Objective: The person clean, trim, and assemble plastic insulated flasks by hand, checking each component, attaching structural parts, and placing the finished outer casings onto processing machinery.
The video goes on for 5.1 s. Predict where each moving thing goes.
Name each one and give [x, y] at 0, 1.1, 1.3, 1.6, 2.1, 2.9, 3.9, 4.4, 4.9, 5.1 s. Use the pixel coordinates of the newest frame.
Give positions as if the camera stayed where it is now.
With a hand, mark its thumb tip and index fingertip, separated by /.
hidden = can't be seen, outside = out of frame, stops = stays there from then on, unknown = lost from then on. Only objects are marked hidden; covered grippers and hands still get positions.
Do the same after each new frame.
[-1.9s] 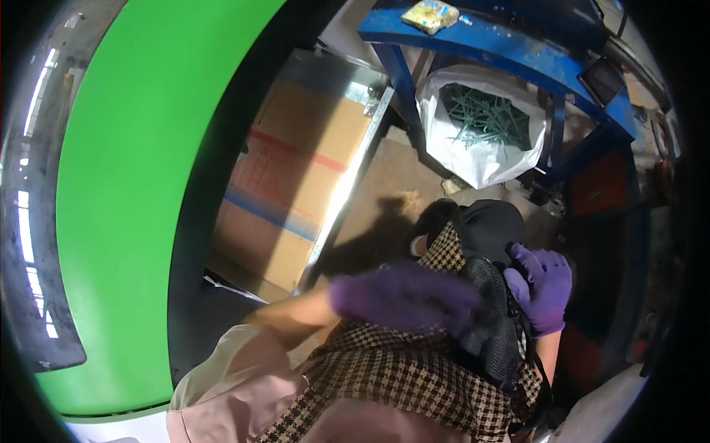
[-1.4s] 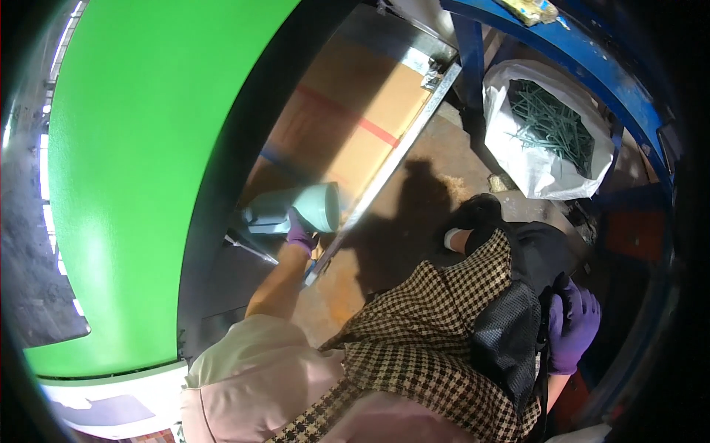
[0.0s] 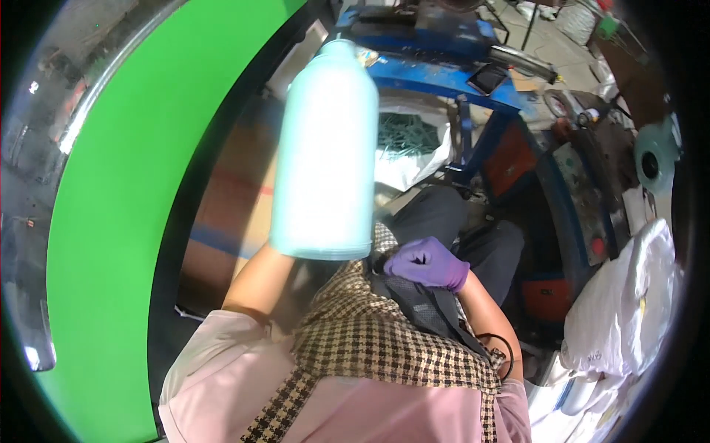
mint green flask casing: [326, 155] [410, 175] [422, 182] [411, 186] [412, 187] [417, 182] [426, 199] [429, 197] [417, 192] [424, 191]
black bag: [427, 310] [427, 295] [427, 295] [427, 295] [427, 295] [565, 421] hidden hidden hidden hidden
yellow-handled knife: hidden [638, 302] [638, 302] [638, 302] [638, 302] [638, 302] [635, 312] [638, 307] [630, 374] [527, 300]
left hand: [312, 175]/[323, 169] [421, 204]/[423, 152] [437, 209]/[441, 166] [435, 229]/[433, 186] [414, 209]/[421, 169] [414, 181]/[430, 150] [426, 222]/[433, 183] [436, 231]/[444, 195] [436, 221]/[436, 187] [447, 230]/[451, 198]
right hand: [398, 272]/[392, 264] [432, 218]/[451, 169] [421, 225]/[429, 192] [411, 237]/[410, 217] [484, 290]/[495, 262] unknown

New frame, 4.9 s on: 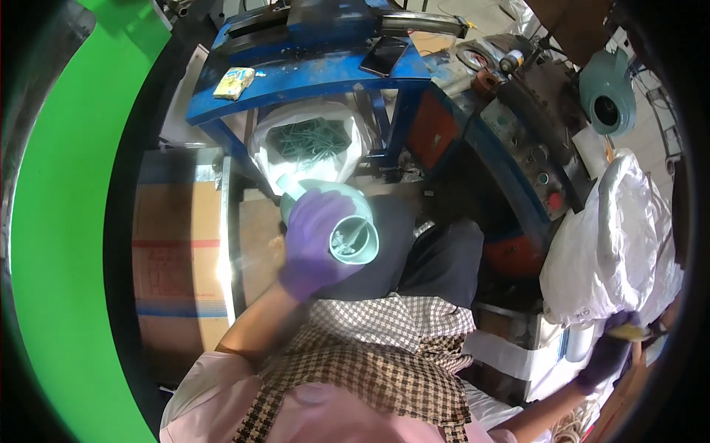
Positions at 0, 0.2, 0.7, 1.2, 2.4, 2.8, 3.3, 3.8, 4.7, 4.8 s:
mint green flask casing: [333, 219] [340, 216] [335, 216] [311, 141] [349, 214] [329, 203] [330, 206] [341, 223] [400, 224] [405, 224]
yellow-handled knife: [632, 331] [487, 315] [400, 317] [505, 259] [630, 263] stops
white plastic ring: hidden hidden hidden hidden [363, 242] [368, 245] [373, 249] [378, 253] hidden hidden
left hand: [365, 243]/[351, 209] [380, 249]/[372, 218] [394, 283]/[378, 246] [304, 154]/[280, 117] [375, 256]/[377, 209] [373, 260]/[391, 228] [378, 266]/[402, 235] [378, 262]/[380, 227] [357, 322]/[374, 322] [360, 319]/[380, 323]
right hand: [614, 320]/[614, 304] [489, 319]/[488, 287] [396, 299]/[383, 310] [483, 298]/[486, 266] [371, 269]/[363, 251] [377, 271]/[368, 263] [387, 274]/[383, 269] [371, 303]/[360, 279] [558, 318]/[565, 310] [562, 342]/[569, 337]

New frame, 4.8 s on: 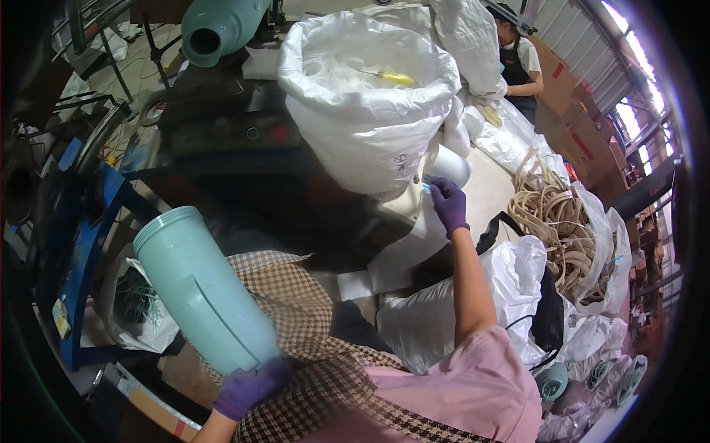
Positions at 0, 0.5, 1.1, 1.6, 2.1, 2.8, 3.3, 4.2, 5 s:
mint green flask casing: [206, 291] [209, 292] [207, 293] [222, 289] [195, 295] [27, 205] [19, 180] hidden [21, 238]
mint green flask casing: [222, 27] [222, 27] [222, 27] [222, 27] [222, 27] [222, 27] [222, 27] [134, 253] [212, 321]
small barcode sticker: hidden hidden hidden [206, 253] [194, 228] hidden hidden hidden hidden
left hand: [269, 373]/[280, 360] [265, 375]/[281, 362] [275, 369]/[288, 356] [269, 343]/[288, 334] [263, 367]/[245, 345] [48, 255]/[23, 221] [55, 202]/[51, 155] [37, 298]/[17, 261] [177, 287]/[153, 221]
right hand: [429, 188]/[430, 178] [417, 216]/[429, 197] [421, 211]/[425, 205] [218, 239]/[219, 239] [203, 211]/[206, 187] [174, 247]/[168, 243] [174, 267]/[168, 260] [528, 213]/[529, 209] [262, 309]/[245, 304]

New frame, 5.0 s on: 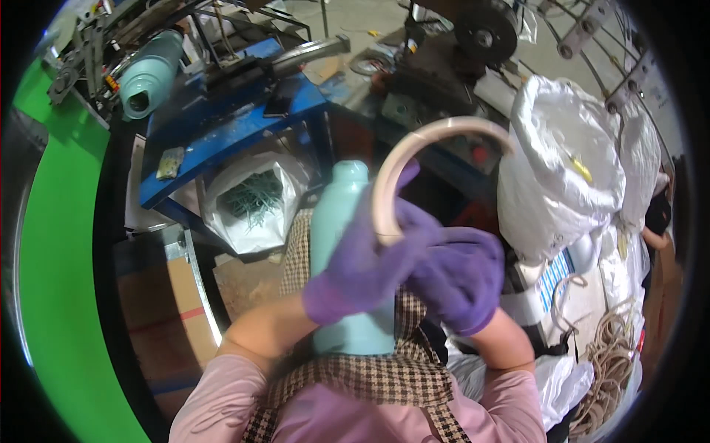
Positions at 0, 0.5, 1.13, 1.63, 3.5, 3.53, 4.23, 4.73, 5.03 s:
mint green flask casing: [150, 75] [150, 75] [150, 75] [150, 75] [465, 36] [461, 30] [486, 21] [466, 18] [471, 21]
mint green flask casing: [353, 266] [353, 266] [347, 254] [340, 247] [615, 266] stops
beige curved handle: [427, 135] [345, 127] [348, 125] [392, 110] hidden hidden [630, 245] stops
left hand: [406, 221]/[397, 155] [317, 143]/[326, 142] [295, 173]/[319, 160] [321, 193]/[326, 173] [489, 80]/[454, 52] [485, 77]/[452, 49] [496, 56]/[461, 22] [477, 45]/[438, 5] [262, 252]/[270, 246]
right hand: [433, 281]/[430, 269] [382, 158]/[365, 154] [381, 169]/[373, 160] [389, 187]/[386, 171] [417, 265]/[415, 258] [406, 268]/[404, 262] [397, 273]/[395, 262] [395, 269]/[391, 263] [417, 266]/[414, 256]

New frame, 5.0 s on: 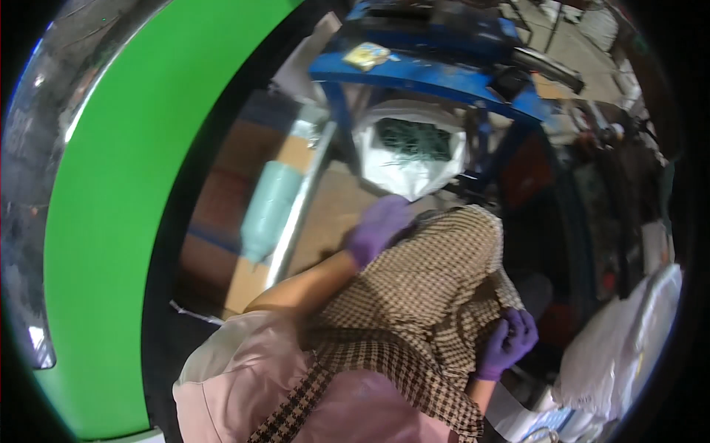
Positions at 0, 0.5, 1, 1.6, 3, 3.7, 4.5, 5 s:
mint green flask casing: [270, 210] [274, 215] [327, 207] [409, 225] [563, 290] [552, 343] [633, 327] [536, 240]
yellow-handled knife: [642, 353] [642, 353] [642, 353] [642, 353] [642, 353] [583, 338] [460, 293] [427, 305]
left hand: [401, 202]/[409, 201] [248, 247]/[267, 244] [242, 214]/[259, 198] [242, 149]/[272, 115] [438, 248]/[450, 205] [480, 247]/[506, 218] [468, 288]/[481, 260] [441, 220]/[444, 181]
right hand: [505, 322]/[510, 312] [497, 315]/[504, 305] [404, 300]/[444, 245] [473, 238]/[461, 223] unknown

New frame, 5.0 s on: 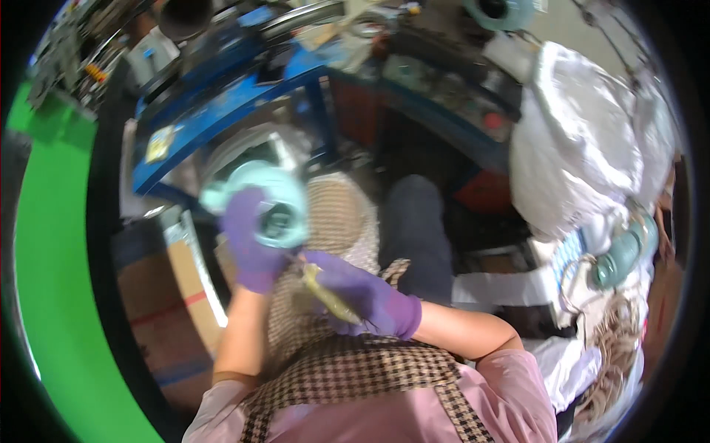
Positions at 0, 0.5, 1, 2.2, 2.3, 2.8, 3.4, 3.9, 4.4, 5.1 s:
mint green flask casing: [266, 205] [214, 182] [263, 240] [276, 227] [272, 229] [241, 222] [247, 237] [326, 202] [350, 205] [341, 209]
yellow-handled knife: [328, 295] [611, 121] hidden [598, 141] stops
white plastic ring: hidden hidden hidden [423, 183] [355, 200] [285, 223] [235, 239] hidden hidden hidden
left hand: [289, 220]/[262, 193] [206, 204]/[164, 184] [284, 257]/[252, 229] [301, 241]/[271, 199] [300, 242]/[269, 201] [294, 241]/[287, 208] [258, 247]/[226, 217] [335, 314]/[345, 306] [337, 317]/[369, 316] [344, 296]/[373, 294]
right hand: [328, 279]/[304, 265] [605, 143]/[603, 126] [579, 142]/[580, 128] [419, 205]/[430, 190] [356, 245]/[343, 204] [296, 250]/[287, 244] [337, 280]/[304, 245] [464, 144]/[469, 121] [548, 280]/[557, 272] [544, 254]/[550, 253]

